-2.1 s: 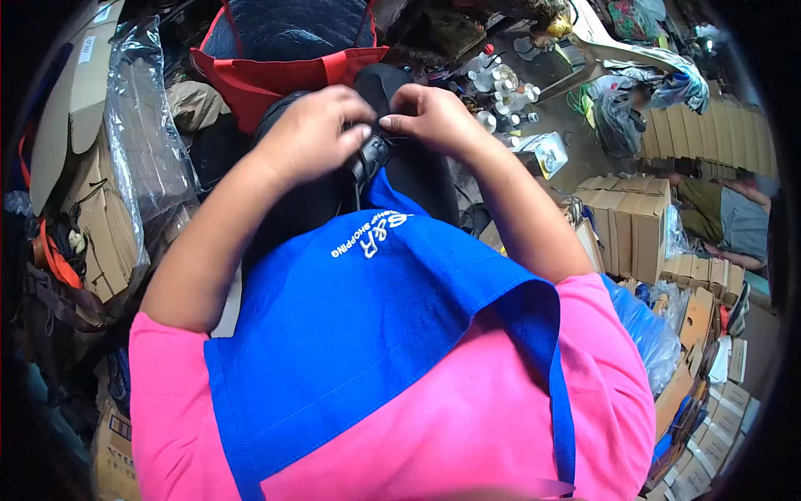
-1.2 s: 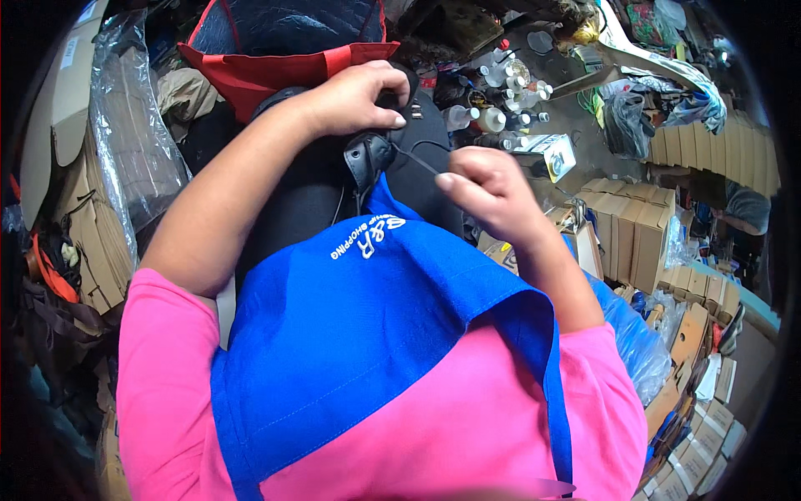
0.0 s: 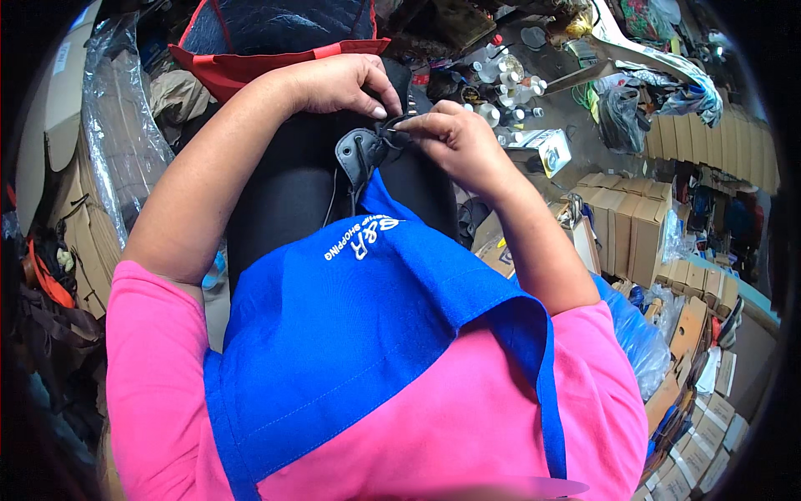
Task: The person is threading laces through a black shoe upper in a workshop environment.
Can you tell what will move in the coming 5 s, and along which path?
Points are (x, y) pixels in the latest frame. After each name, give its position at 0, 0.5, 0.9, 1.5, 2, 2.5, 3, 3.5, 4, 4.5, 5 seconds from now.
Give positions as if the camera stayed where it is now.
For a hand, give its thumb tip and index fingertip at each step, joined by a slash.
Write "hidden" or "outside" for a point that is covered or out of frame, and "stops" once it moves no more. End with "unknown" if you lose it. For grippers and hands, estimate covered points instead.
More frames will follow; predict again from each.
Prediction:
black shoe upper: (372, 130) (370, 128) (368, 126) (364, 124) (365, 126) (363, 126) (361, 127) (361, 125) (362, 124) (358, 121) (314, 129)
black shoelace: (390, 133) (387, 132) (380, 133) (372, 129) (372, 133) (373, 132) (372, 131) (372, 127) (390, 139) (390, 126) (357, 127)
left hand: (381, 119)/(397, 114) (372, 122)/(396, 115) (342, 138)/(353, 119) (279, 128)/(305, 113) (329, 130)/(352, 120) (339, 128)/(358, 121) (336, 131)/(351, 113) (349, 124)/(347, 116) (342, 125)/(349, 117) (340, 121)/(349, 115) (228, 135)/(238, 131)
right hand: (419, 143)/(403, 128) (403, 139)/(396, 127) (399, 144)/(394, 131) (408, 156)/(392, 137) (410, 139)/(391, 132) (408, 137)/(390, 129) (400, 144)/(391, 122) (390, 133)/(395, 125) (427, 173)/(435, 165) (437, 109)/(442, 101) (477, 135)/(478, 132)

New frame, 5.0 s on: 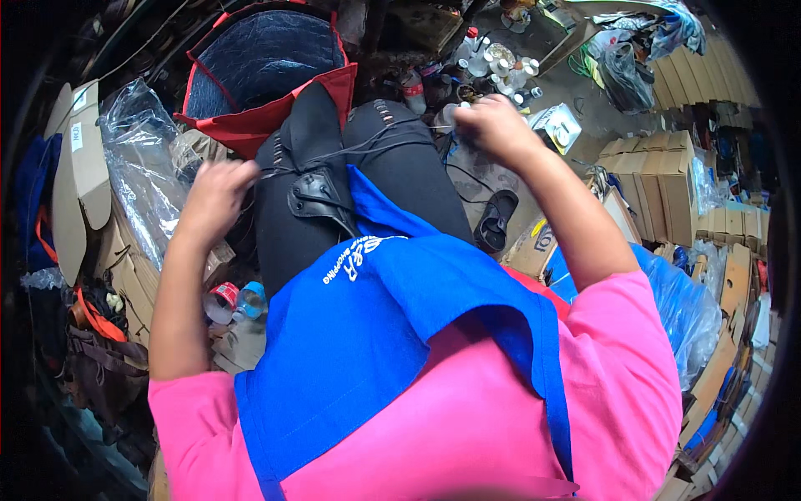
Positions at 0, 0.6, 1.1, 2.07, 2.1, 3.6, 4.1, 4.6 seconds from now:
black shoe upper: (317, 160) (314, 162) (333, 154) (349, 147) (352, 146) (357, 150) stops
black shoelace: (350, 150) (337, 159) (337, 144) (386, 142) (388, 141) (371, 146) stops
left hand: (240, 182)/(249, 177) (258, 193)/(248, 180) (215, 168)/(215, 126) (341, 139)/(338, 85) (354, 138)/(353, 83) (364, 140)/(367, 135) stops
right hand: (467, 128)/(466, 125) (463, 143)/(459, 134) (544, 153)/(547, 127) (431, 126)/(422, 117) (421, 128)/(412, 120) (391, 140)/(385, 135) stops

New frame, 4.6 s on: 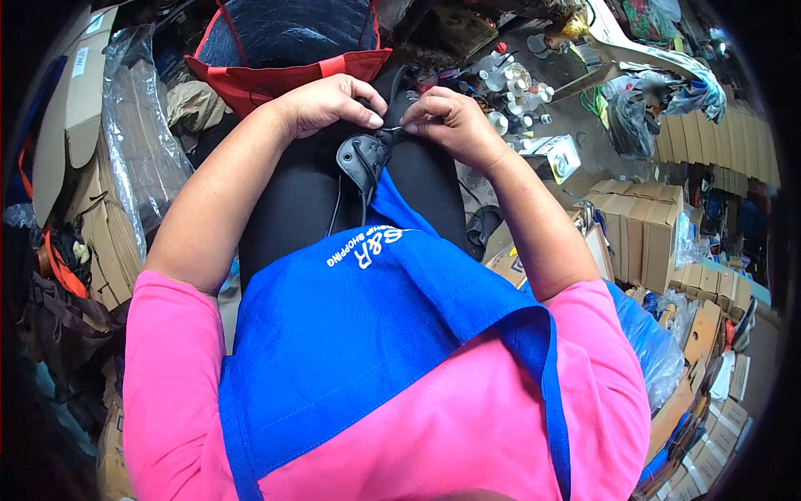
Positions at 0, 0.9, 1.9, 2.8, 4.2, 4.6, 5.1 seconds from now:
right hand: (410, 131)/(407, 124) (411, 131)/(410, 125) (430, 119)/(417, 110) (414, 131)/(406, 124) (416, 132)/(408, 126) (418, 131)/(406, 126) (410, 150)/(400, 138)

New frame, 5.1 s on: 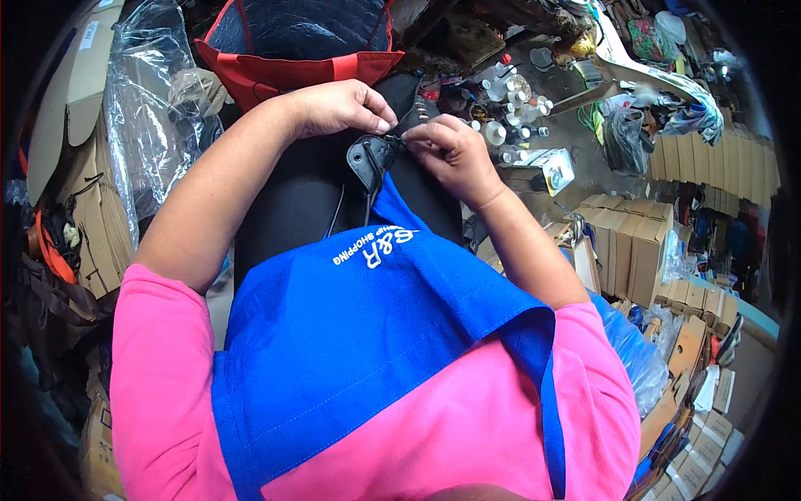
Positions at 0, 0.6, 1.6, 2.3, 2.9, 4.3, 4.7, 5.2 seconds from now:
black shoe upper: (379, 137) (383, 142) (366, 134) (372, 134) (383, 134) (393, 150) (395, 150) (392, 144)
black shoelace: (394, 142) (388, 149) (369, 130) (365, 126) (374, 124) (400, 158) (416, 155) (421, 147)
left hand: (388, 131)/(394, 130) (374, 141)/(392, 133) (307, 131)/(312, 118) (242, 67)/(255, 77) (370, 193)/(366, 133) (408, 131)/(420, 107) (417, 136)/(422, 111) (407, 122)/(416, 102)
right hand: (414, 154)/(406, 141) (414, 152)/(412, 145) (438, 109)/(449, 115) (499, 135)/(485, 150) (400, 100)/(419, 86) (415, 150)/(420, 147) (434, 175)/(453, 178) (452, 157)/(447, 152)

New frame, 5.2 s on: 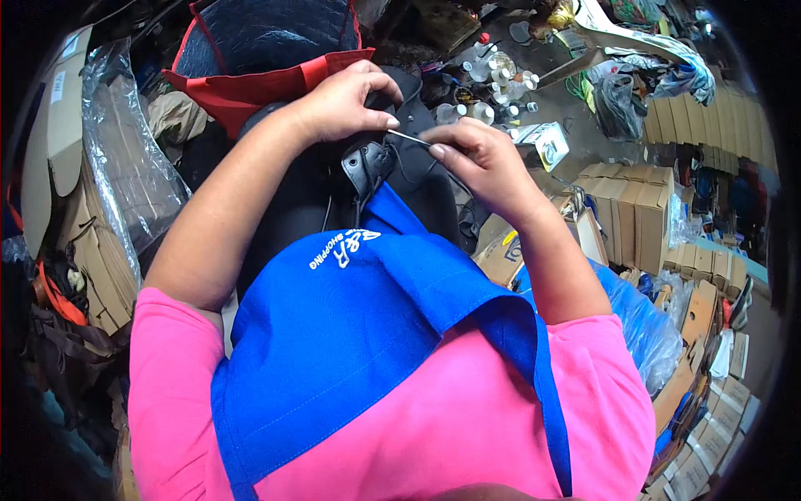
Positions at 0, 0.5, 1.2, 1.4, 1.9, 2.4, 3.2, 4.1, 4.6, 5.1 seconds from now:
black shoelace: (403, 143) (394, 136) (391, 130) (391, 129) (393, 132) (389, 137) (395, 139) (389, 134) (374, 132) (345, 124)
left hand: (387, 118)/(394, 96) (382, 122)/(392, 117) (384, 113)/(397, 109) (384, 116)/(396, 114) (371, 126)/(399, 115) (374, 129)/(402, 118) (375, 128)/(401, 116) (346, 139)/(353, 123) (338, 139)/(343, 123) (133, 106)/(143, 85)
right hand: (436, 150)/(431, 145) (433, 142)/(420, 132) (427, 142)/(415, 130) (424, 147)/(413, 134) (426, 145)/(412, 134) (413, 145)/(401, 136) (427, 143)/(403, 132) (433, 142)/(434, 130) (399, 136)/(392, 126) (404, 144)/(391, 132)

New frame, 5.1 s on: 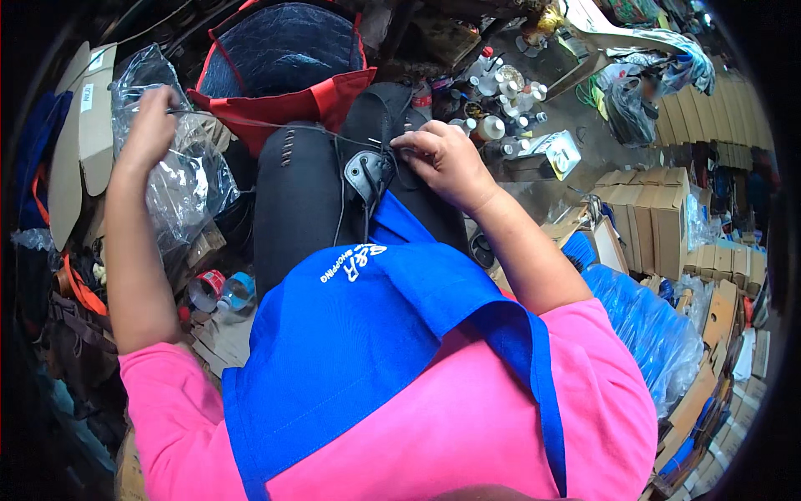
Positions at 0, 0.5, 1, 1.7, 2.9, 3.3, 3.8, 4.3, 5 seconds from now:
black shoelace: (357, 142) (360, 146) (372, 148) (382, 147) (387, 150) (385, 149) (384, 150) (391, 147) (374, 142)
left hand: (161, 121)/(170, 102) (149, 122)/(163, 99) (327, 162)/(338, 150) (344, 148)/(363, 138) (357, 148)/(373, 141) (344, 153)/(367, 136) (370, 148)/(371, 142) (353, 143)/(351, 135) (347, 144)/(346, 141)
right hand: (409, 157)/(396, 145) (421, 167)/(399, 150) (418, 162)/(398, 145) (424, 149)/(399, 141) (416, 149)/(396, 141) (408, 156)/(393, 141) (393, 148)/(391, 142) (417, 157)/(419, 151) (401, 144)/(402, 139)

